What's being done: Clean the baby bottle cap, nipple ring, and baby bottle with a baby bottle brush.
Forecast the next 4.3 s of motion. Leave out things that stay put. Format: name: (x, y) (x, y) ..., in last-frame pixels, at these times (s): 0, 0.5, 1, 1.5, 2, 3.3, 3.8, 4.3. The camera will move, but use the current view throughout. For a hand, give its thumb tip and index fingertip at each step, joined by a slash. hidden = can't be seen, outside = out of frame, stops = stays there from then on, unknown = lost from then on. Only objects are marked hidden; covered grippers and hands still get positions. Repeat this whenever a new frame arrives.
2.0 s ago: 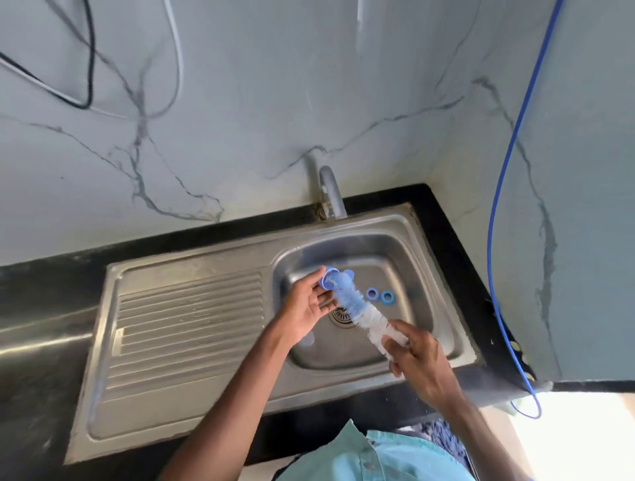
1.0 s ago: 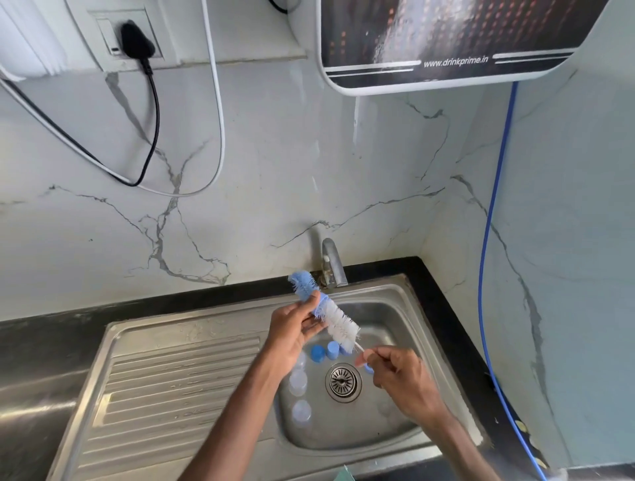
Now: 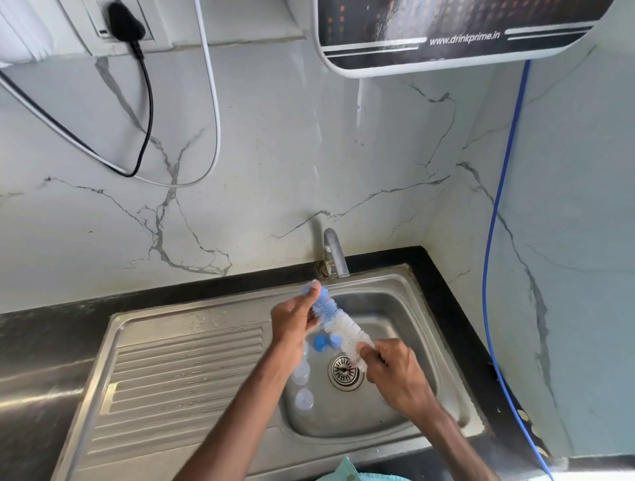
blue and white bottle brush: (346, 330) (357, 334) (363, 327) (353, 330) (374, 316) (365, 307) stops
periwinkle blue nipple ring: (315, 292) (338, 311) (355, 316) (325, 297) (319, 302) (358, 330) (363, 334) (367, 339)
left hand: (324, 288)/(322, 299) (341, 306)/(337, 314) (357, 313)/(359, 321) (330, 288)/(337, 303) (328, 307)/(328, 304) (350, 306)/(359, 326) unknown
right hand: (362, 344)/(369, 371) (373, 348)/(382, 377) (377, 339)/(381, 365) (367, 346)/(378, 374) (389, 334)/(400, 365) (383, 327)/(389, 363) (384, 325)/(380, 351) (388, 329)/(394, 357)

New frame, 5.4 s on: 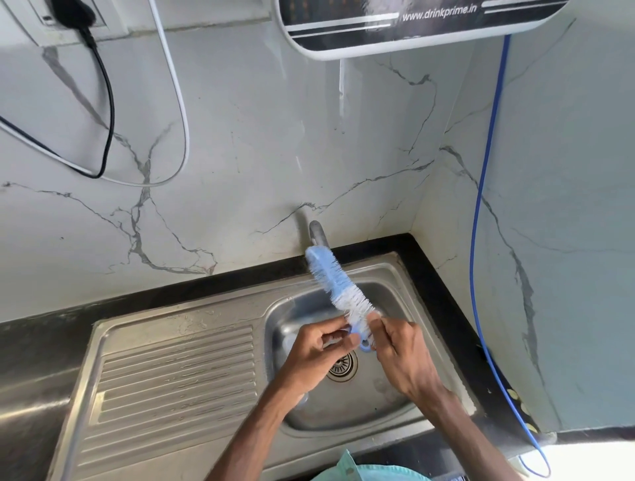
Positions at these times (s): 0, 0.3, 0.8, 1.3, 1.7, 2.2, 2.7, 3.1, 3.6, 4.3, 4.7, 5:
blue and white bottle brush: (352, 300) (349, 299) (352, 294) (357, 291) (358, 286) (352, 294) (342, 304) (353, 291) (368, 300) (410, 328) (413, 334) (416, 345)
periwinkle blue nipple ring: (353, 332) (351, 330) (349, 327) (351, 313) (345, 317) (337, 309) (342, 313) (346, 317) (357, 322) (370, 348) (367, 361) (373, 363)
left hand: (357, 340)/(358, 321) (350, 333)/(346, 317) (352, 327)/(351, 324) (350, 322)/(352, 315) (346, 321)/(350, 314) (339, 322)/(344, 314) (345, 326)/(349, 319) (340, 322)/(342, 314) (349, 326)/(351, 318) (373, 344)/(371, 345) (380, 369)/(366, 354) (384, 368)/(365, 355)
right hand: (371, 315)/(387, 349) (370, 311)/(386, 345) (371, 308)/(378, 339) (373, 308)/(374, 345) (366, 312)/(359, 324) (356, 326)/(347, 315) (356, 329)/(345, 322) (366, 317)/(354, 313) (381, 323)/(372, 316) (415, 352)/(409, 348) (418, 355)/(414, 356) (421, 365)/(418, 364)

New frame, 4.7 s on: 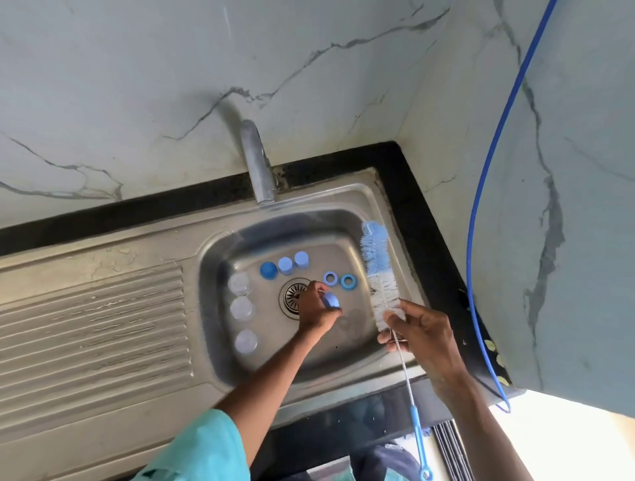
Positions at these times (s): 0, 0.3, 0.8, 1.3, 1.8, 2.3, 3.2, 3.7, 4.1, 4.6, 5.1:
blue and white bottle brush: (383, 289) (387, 299) (386, 298) (385, 304) (364, 310) (323, 332) (285, 319) (262, 292) (286, 306) (256, 314) (261, 293)
turquoise blue nipple ring: (348, 282) (348, 282) (348, 282) (335, 282) (314, 282) (262, 284) (268, 290) (301, 300) (277, 278) (225, 247) (236, 289)
left hand: (343, 314)/(328, 296) (349, 308)/(328, 294) (346, 306)/(337, 285) (345, 289)/(348, 276) (310, 276)/(320, 281) (258, 277)/(277, 279) (262, 283)/(278, 291) (288, 295)/(299, 311) (266, 278)/(283, 284) (230, 245)/(242, 252) (255, 299)/(262, 284)
right hand: (386, 316)/(381, 316) (390, 324)/(385, 323) (389, 321)/(388, 315) (387, 327)/(383, 325) (381, 334)/(376, 326) (356, 366)/(347, 336) (303, 334)/(310, 364) (301, 318)/(309, 352) (309, 325)/(308, 354) (287, 331)/(299, 369) (293, 323)/(282, 311)

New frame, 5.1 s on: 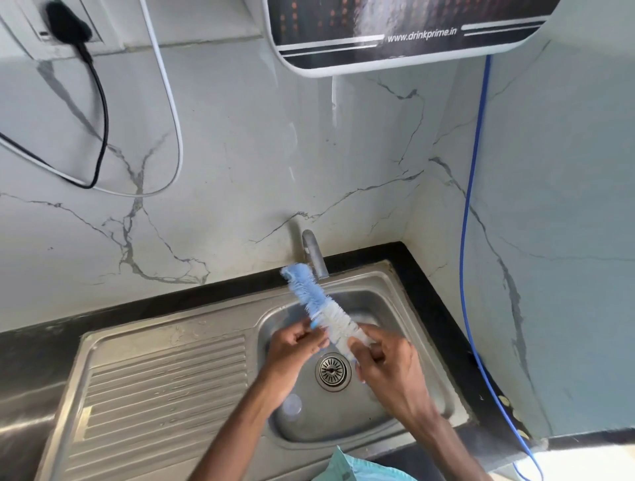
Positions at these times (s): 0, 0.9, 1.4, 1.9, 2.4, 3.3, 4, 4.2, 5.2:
blue and white bottle brush: (335, 320) (337, 329) (332, 336) (344, 323) (338, 328) (384, 328) (416, 338) (417, 346) (424, 348)
turquoise blue nipple ring: (316, 323) (341, 320) (344, 326) (339, 338) (352, 321) (368, 347) (374, 344) (382, 353) (381, 368)
left hand: (330, 327)/(329, 323) (337, 350)/(336, 326) (341, 353)/(338, 333) (338, 342)/(342, 332) (342, 340)/(350, 333) (361, 351)/(363, 341) (382, 342)/(372, 341) (389, 353)/(379, 347) (389, 367)/(376, 350)
right hand: (355, 338)/(347, 331) (361, 344)/(356, 340) (359, 348)/(377, 378) (370, 336)/(383, 366) (366, 339)/(381, 369) (406, 343)/(419, 371) (434, 355)/(449, 375) (433, 364)/(447, 384) (440, 364)/(451, 388)

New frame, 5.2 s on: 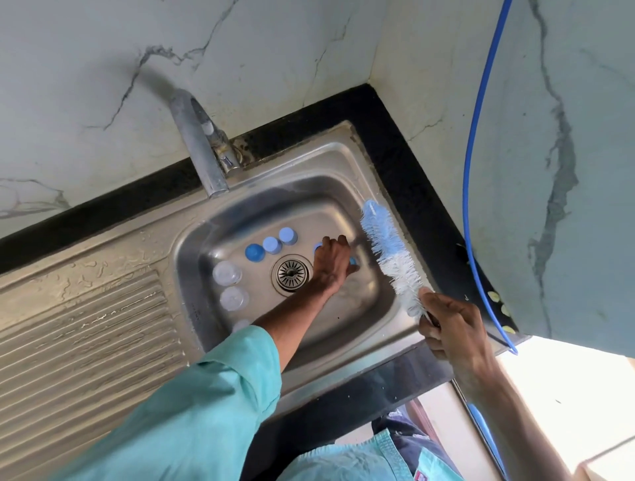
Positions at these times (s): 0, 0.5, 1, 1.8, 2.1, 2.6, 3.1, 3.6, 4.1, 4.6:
blue and white bottle brush: (400, 270) (397, 275) (396, 281) (253, 364) (230, 402) (228, 383) (224, 386) (220, 386) (244, 343) (223, 329)
clear bottle nipple: hidden hidden hidden (147, 301) (59, 288) (87, 274) (119, 274) (105, 283) (109, 301) (133, 280)
right hand: (421, 290)/(437, 325) (417, 298)/(427, 329) (418, 305)/(435, 337) (285, 391)/(320, 417) (266, 453)/(318, 446) (269, 433)/(297, 469) (255, 442)/(343, 430) (240, 415)/(255, 366) (267, 338)/(281, 384) (224, 344)/(274, 351)

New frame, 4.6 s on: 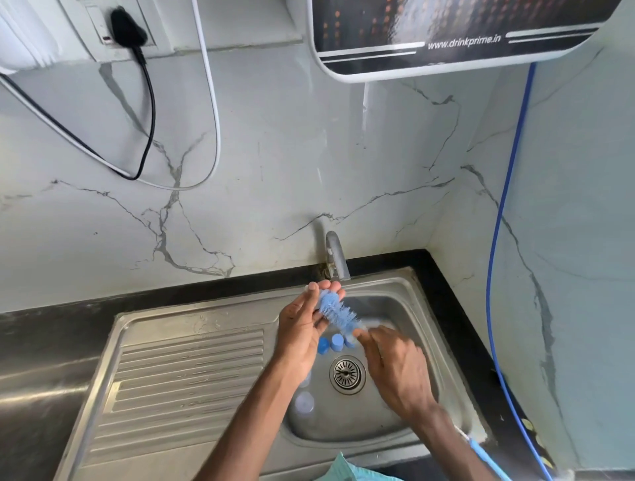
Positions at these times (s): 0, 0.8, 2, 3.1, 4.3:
blue and white bottle brush: (353, 329) (357, 341) (373, 352) (447, 392) (407, 393)
left hand: (318, 287)/(330, 287) (309, 295)/(326, 295) (307, 285)/(318, 283) (391, 396)/(402, 395) (361, 381)/(358, 380)
right hand: (358, 330)/(370, 356) (372, 333)/(375, 369) (381, 367)/(385, 378) (457, 399)/(439, 412) (418, 393)/(405, 412)

